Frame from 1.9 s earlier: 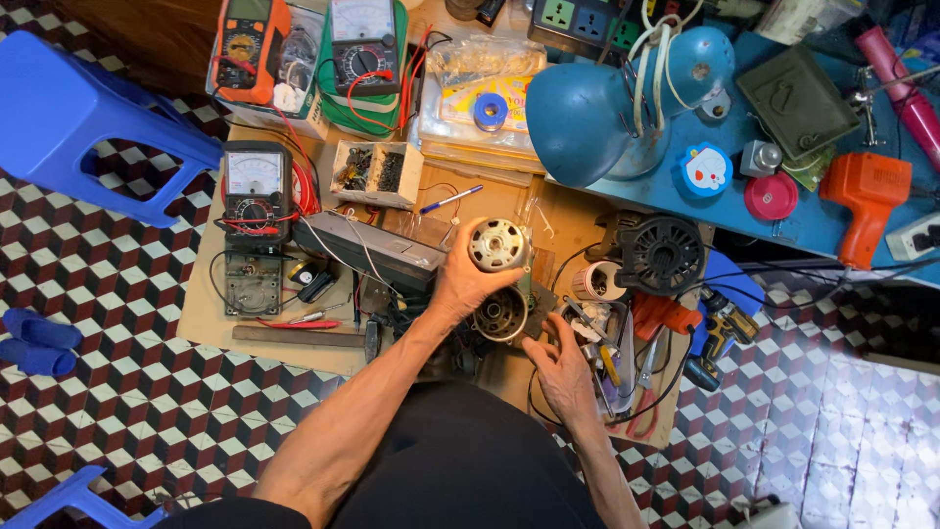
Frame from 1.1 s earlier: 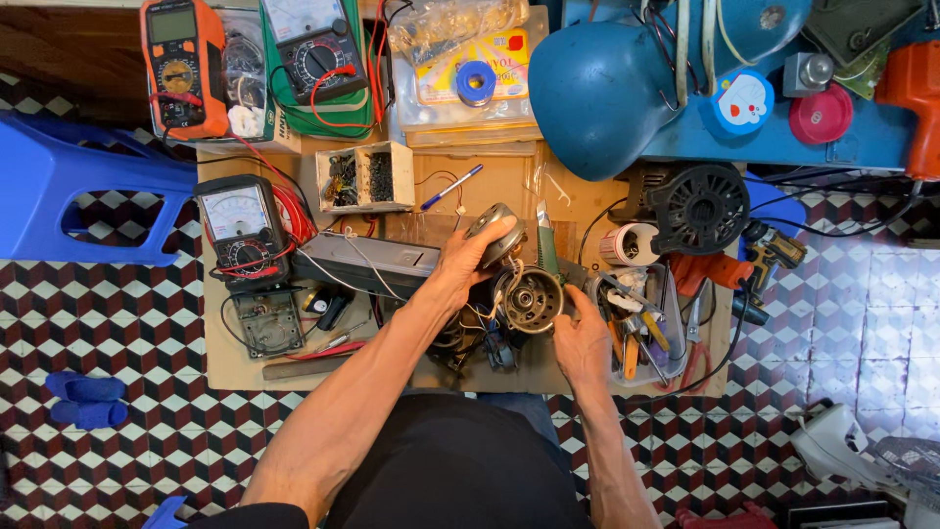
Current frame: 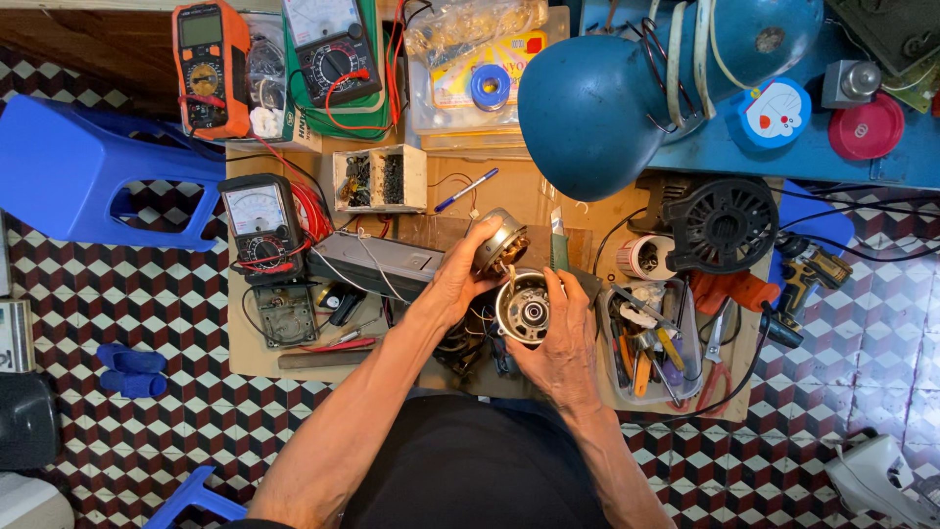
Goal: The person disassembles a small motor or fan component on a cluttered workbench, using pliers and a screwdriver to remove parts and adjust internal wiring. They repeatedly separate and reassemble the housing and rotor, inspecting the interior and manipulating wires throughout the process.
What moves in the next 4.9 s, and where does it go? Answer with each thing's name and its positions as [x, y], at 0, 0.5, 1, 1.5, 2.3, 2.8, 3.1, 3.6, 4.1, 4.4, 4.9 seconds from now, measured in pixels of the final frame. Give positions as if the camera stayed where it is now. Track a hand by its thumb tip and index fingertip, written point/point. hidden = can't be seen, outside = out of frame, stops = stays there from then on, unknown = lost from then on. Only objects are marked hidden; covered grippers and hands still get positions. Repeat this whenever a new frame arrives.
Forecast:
motor housing half with copper stator windings: [499, 242] [488, 244] [485, 242] [477, 243] [485, 245] [491, 245] [493, 247] [502, 252] stops
vented metal motor end cover: [529, 310] [517, 297] [510, 301] [505, 312] [514, 315] [518, 313] [521, 316] [533, 321] stops
left hand: [490, 223]/[506, 229] [469, 212]/[494, 222] [462, 209]/[491, 224] [439, 212]/[496, 230] [462, 230]/[503, 232] [468, 232]/[505, 232] [464, 230]/[505, 229] [466, 232]/[517, 235] [472, 230]/[526, 236] [470, 234]/[521, 237] [465, 235]/[514, 236]
right hand: [509, 336]/[550, 269] [491, 313]/[558, 244] [487, 322]/[545, 252] [475, 333]/[539, 270] [483, 339]/[548, 277] [489, 334]/[554, 277] [494, 339]/[557, 280] [515, 354]/[574, 289] [522, 356]/[580, 290] [519, 352]/[582, 289] [518, 351]/[574, 285]

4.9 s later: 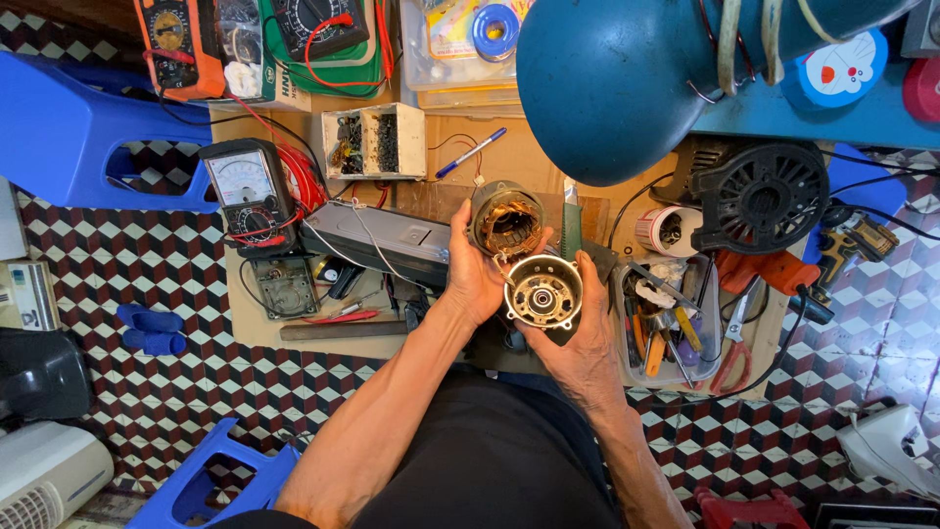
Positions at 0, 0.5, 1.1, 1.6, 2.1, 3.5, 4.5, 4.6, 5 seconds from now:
motor housing half with copper stator windings: [507, 222] [507, 209] [491, 215] [491, 216] [493, 217] [491, 218] [521, 272] [525, 279] [545, 307]
vented metal motor end cover: [542, 294] [541, 290] [523, 284] [518, 277] [517, 277] [514, 276] [564, 344] [564, 350] [560, 378]
left hand: [463, 200]/[518, 200] [466, 188]/[510, 191] [449, 199]/[509, 203] [453, 200]/[511, 206] [456, 199]/[514, 209] [460, 199]/[508, 206] [496, 269]/[500, 239] [499, 279]/[505, 251] [514, 280]/[556, 293]
right hand: [519, 327]/[583, 255] [512, 317]/[592, 249] [490, 299]/[569, 234] [489, 294]/[559, 223] [490, 297]/[559, 224] [488, 299]/[555, 229] [533, 369]/[611, 329] [533, 375]/[611, 338] [524, 398]/[604, 366]

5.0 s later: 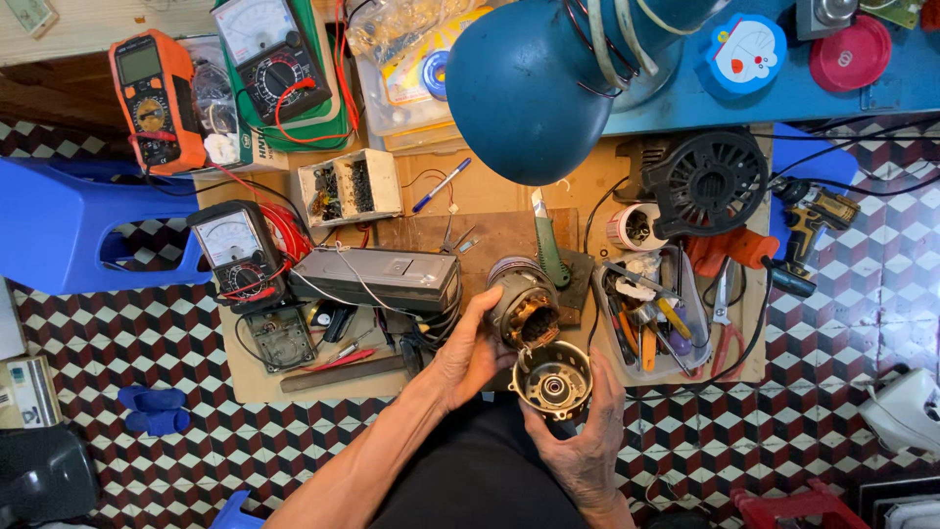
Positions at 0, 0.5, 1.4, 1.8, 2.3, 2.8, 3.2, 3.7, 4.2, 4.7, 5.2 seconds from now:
motor housing half with copper stator windings: [526, 312] [531, 298] [534, 290] stops
vented metal motor end cover: [554, 381] [542, 368] [557, 368] [564, 363] [543, 350] [521, 362] [516, 359] [516, 372] [520, 375] stops
left hand: [493, 290]/[537, 299] [493, 295]/[510, 324] [508, 374]/[508, 336] [513, 371]/[507, 358] [503, 353]/[509, 338] [491, 355]/[502, 330] [489, 353]/[504, 340] [480, 369]/[497, 358] [494, 377]/[514, 354] [483, 359]/[511, 357] [488, 354]/[515, 356]
right hand: [523, 408]/[592, 362] [510, 389]/[584, 346] [529, 385]/[601, 347] [543, 374]/[598, 328] [513, 377]/[570, 308] [505, 393]/[536, 328] [505, 388]/[535, 330] [514, 414]/[555, 338] [505, 414]/[555, 349] stops

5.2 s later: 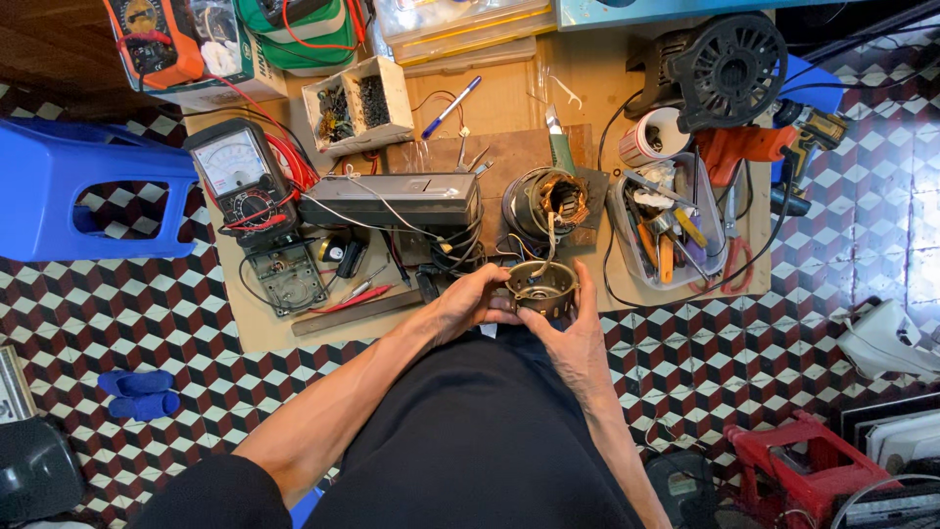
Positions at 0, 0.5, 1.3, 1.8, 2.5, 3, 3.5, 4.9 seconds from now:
vented metal motor end cover: [540, 289] [537, 291] [535, 304] [534, 299] [539, 297] [549, 296] [552, 296] [571, 264]
left hand: [505, 271]/[529, 276] [507, 278]/[509, 254] [523, 296]/[513, 286] [517, 279]/[510, 269] [506, 287]/[491, 272] [519, 287]/[532, 289] [519, 281]/[532, 298] [445, 238]/[456, 165]
right hand: [524, 315]/[576, 260] [523, 320]/[578, 262] [508, 342]/[574, 276] [507, 332]/[569, 269] [527, 330]/[572, 262] [539, 331]/[583, 261] [535, 331]/[592, 262] [560, 288]/[608, 231]

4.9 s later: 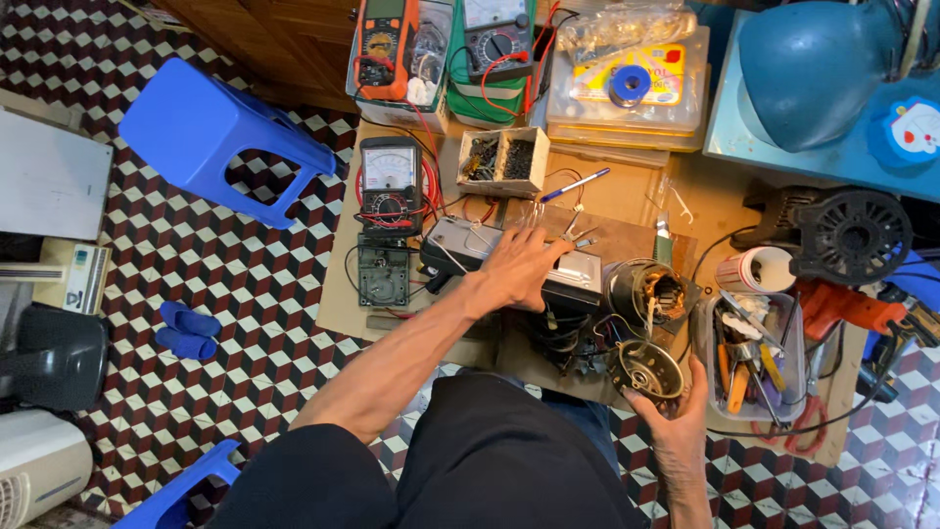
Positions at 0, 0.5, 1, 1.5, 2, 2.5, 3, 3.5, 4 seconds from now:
motor housing half with copper stator windings: [655, 295] [655, 295] [655, 295] [653, 306] [578, 265] [550, 248] [542, 255] stops
vented metal motor end cover: [648, 373] [645, 370] [624, 367] [627, 369] [610, 336] [593, 312] [588, 318] [577, 322] [575, 329]
long dark grey box device with cord: [511, 264] [440, 289] [437, 310] stops
green-handled utility knife: [662, 244] [662, 244] [662, 244] [662, 244] [662, 244] [662, 244] [662, 244] [655, 269] [586, 281]
dark square pad: [682, 315] [682, 315] [682, 315] [682, 315] [682, 315] [682, 315] [682, 315] [645, 309] [660, 291]
wire spool: [621, 288] [621, 288] [621, 288] [618, 305] [569, 297] [527, 289] [537, 263] stops
left hand: [535, 305]/[570, 246] [467, 311]/[461, 249] [554, 318]/[577, 251] [613, 339]/[669, 268] [581, 306]/[567, 228] [554, 310]/[514, 262] [600, 325]/[565, 296] [572, 310]/[563, 300] [564, 314]/[568, 311]
right hand: [631, 392]/[693, 356] [626, 398]/[693, 356] [609, 391]/[673, 348] [612, 395]/[671, 351] [600, 369]/[655, 303] [588, 346]/[627, 271] [590, 357]/[620, 281] [646, 298]/[667, 285] [644, 290]/[655, 280]

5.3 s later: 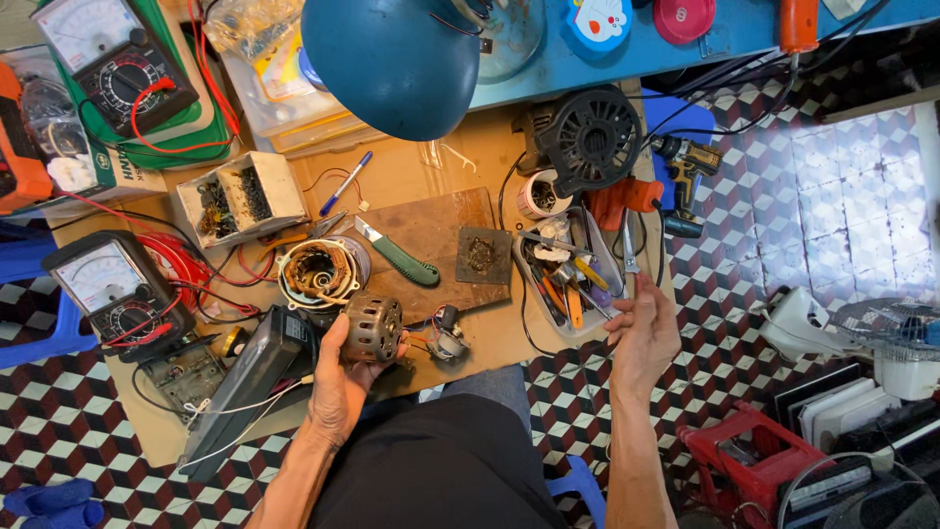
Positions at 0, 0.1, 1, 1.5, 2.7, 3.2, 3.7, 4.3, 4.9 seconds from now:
orange box cutter: [574, 306] [574, 306] [574, 306] [574, 306] [574, 306] [574, 306] [574, 306] [569, 297] [577, 333]
left hand: [339, 317]/[380, 311] [340, 316]/[382, 310] [356, 325]/[386, 315] [338, 318]/[377, 313] [342, 309]/[376, 310] [352, 310]/[372, 308] [352, 311]/[371, 307] [352, 305]/[375, 301] [349, 301]/[380, 303]
right hand: [648, 293]/[641, 283] [628, 304]/[629, 284] [400, 360]/[420, 297] [391, 366]/[407, 309] [395, 344]/[398, 318] [530, 319]/[531, 302] [600, 300]/[605, 285] [573, 306]/[580, 301] [584, 340]/[573, 343]

